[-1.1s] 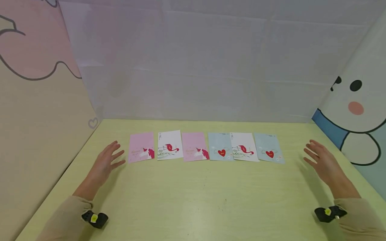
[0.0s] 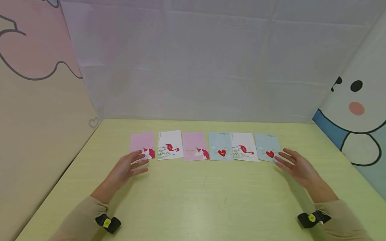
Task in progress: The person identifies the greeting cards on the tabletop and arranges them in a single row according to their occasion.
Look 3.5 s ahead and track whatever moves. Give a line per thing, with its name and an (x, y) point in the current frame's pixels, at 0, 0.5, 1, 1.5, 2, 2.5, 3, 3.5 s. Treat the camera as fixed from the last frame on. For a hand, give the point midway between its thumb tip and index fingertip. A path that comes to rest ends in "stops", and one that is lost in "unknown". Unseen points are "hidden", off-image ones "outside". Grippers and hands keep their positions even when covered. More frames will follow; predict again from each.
left hand: (139, 152) (149, 152) (160, 151) (170, 151) (177, 149) (179, 148) (182, 146) (182, 144)
right hand: (285, 149) (272, 149) (261, 148) (244, 145) (231, 142) (215, 143) (211, 144) (210, 144)

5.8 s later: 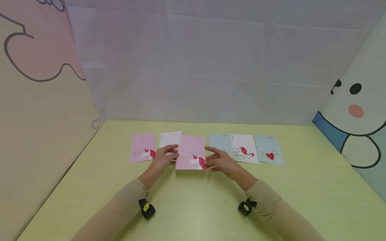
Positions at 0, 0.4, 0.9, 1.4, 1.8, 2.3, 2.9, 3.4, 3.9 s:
pink unicorn greeting card: (191, 153) (184, 157) (171, 163) (159, 173) (152, 178) (141, 185) (138, 187) stops
left hand: (177, 150) (169, 154) (155, 160) (144, 168) (137, 173) (128, 178) (126, 179) (124, 176) (125, 151)
right hand: (204, 155) (197, 156) (184, 161) (173, 168) (165, 173) (155, 179) (152, 181) (154, 176) (166, 153)

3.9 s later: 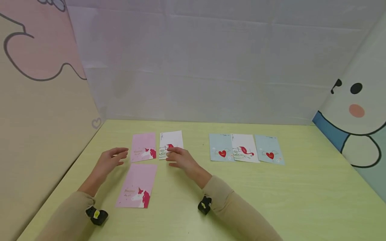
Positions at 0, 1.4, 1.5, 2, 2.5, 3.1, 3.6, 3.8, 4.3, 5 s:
pink unicorn greeting card: (144, 147) (144, 147) (144, 147) (145, 147) (144, 146) (147, 143) (154, 141) (158, 142) (163, 144) (169, 152)
left hand: (126, 150) (127, 144) (128, 144) (129, 144) (130, 146) (132, 145) (139, 143) (142, 143) (148, 146) (154, 154)
right hand: (166, 153) (157, 144) (157, 144) (158, 144) (158, 143) (162, 143) (169, 144) (171, 144) (176, 145) (183, 149)

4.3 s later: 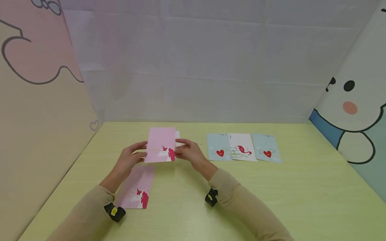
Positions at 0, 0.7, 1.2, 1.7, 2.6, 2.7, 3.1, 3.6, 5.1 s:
pink unicorn greeting card: (161, 145) (167, 152) (170, 162) (170, 173) (168, 183) (167, 184) stops
left hand: (146, 147) (152, 155) (155, 163) (156, 171) (153, 183) (153, 184) (153, 184) (153, 184) (154, 150)
right hand: (174, 145) (181, 149) (183, 158) (184, 167) (180, 174) (180, 175) (179, 176) (178, 178) (196, 146)

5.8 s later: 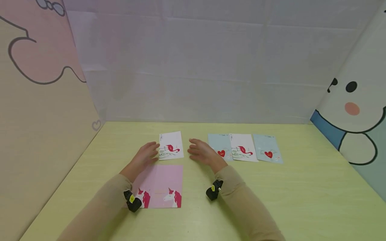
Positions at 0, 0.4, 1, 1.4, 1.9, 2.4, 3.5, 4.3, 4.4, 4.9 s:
white flamingo greeting card: (171, 145) (172, 146) (171, 145) (174, 145) (180, 144) (184, 144) (191, 148) (197, 153) (199, 154) (203, 159)
left hand: (155, 144) (156, 144) (159, 146) (161, 146) (166, 145) (171, 146) (177, 149) (183, 153) (184, 154) (189, 159)
right hand: (190, 141) (187, 141) (187, 142) (188, 143) (193, 145) (196, 145) (203, 149) (210, 154) (212, 155) (217, 158)

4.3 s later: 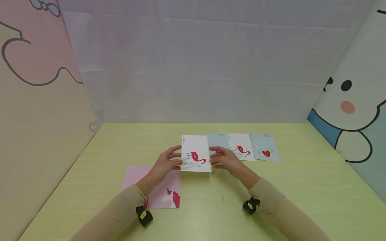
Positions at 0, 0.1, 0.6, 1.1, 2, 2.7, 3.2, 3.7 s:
white flamingo greeting card: (195, 153) (197, 154) (201, 159) (204, 165) (208, 176) (207, 182) (205, 184) (203, 184)
left hand: (181, 154) (182, 154) (187, 159) (191, 164) (194, 174) (192, 181) (190, 183) (189, 184)
right hand: (208, 154) (210, 155) (215, 158) (218, 161) (222, 169) (219, 176) (217, 177) (215, 178)

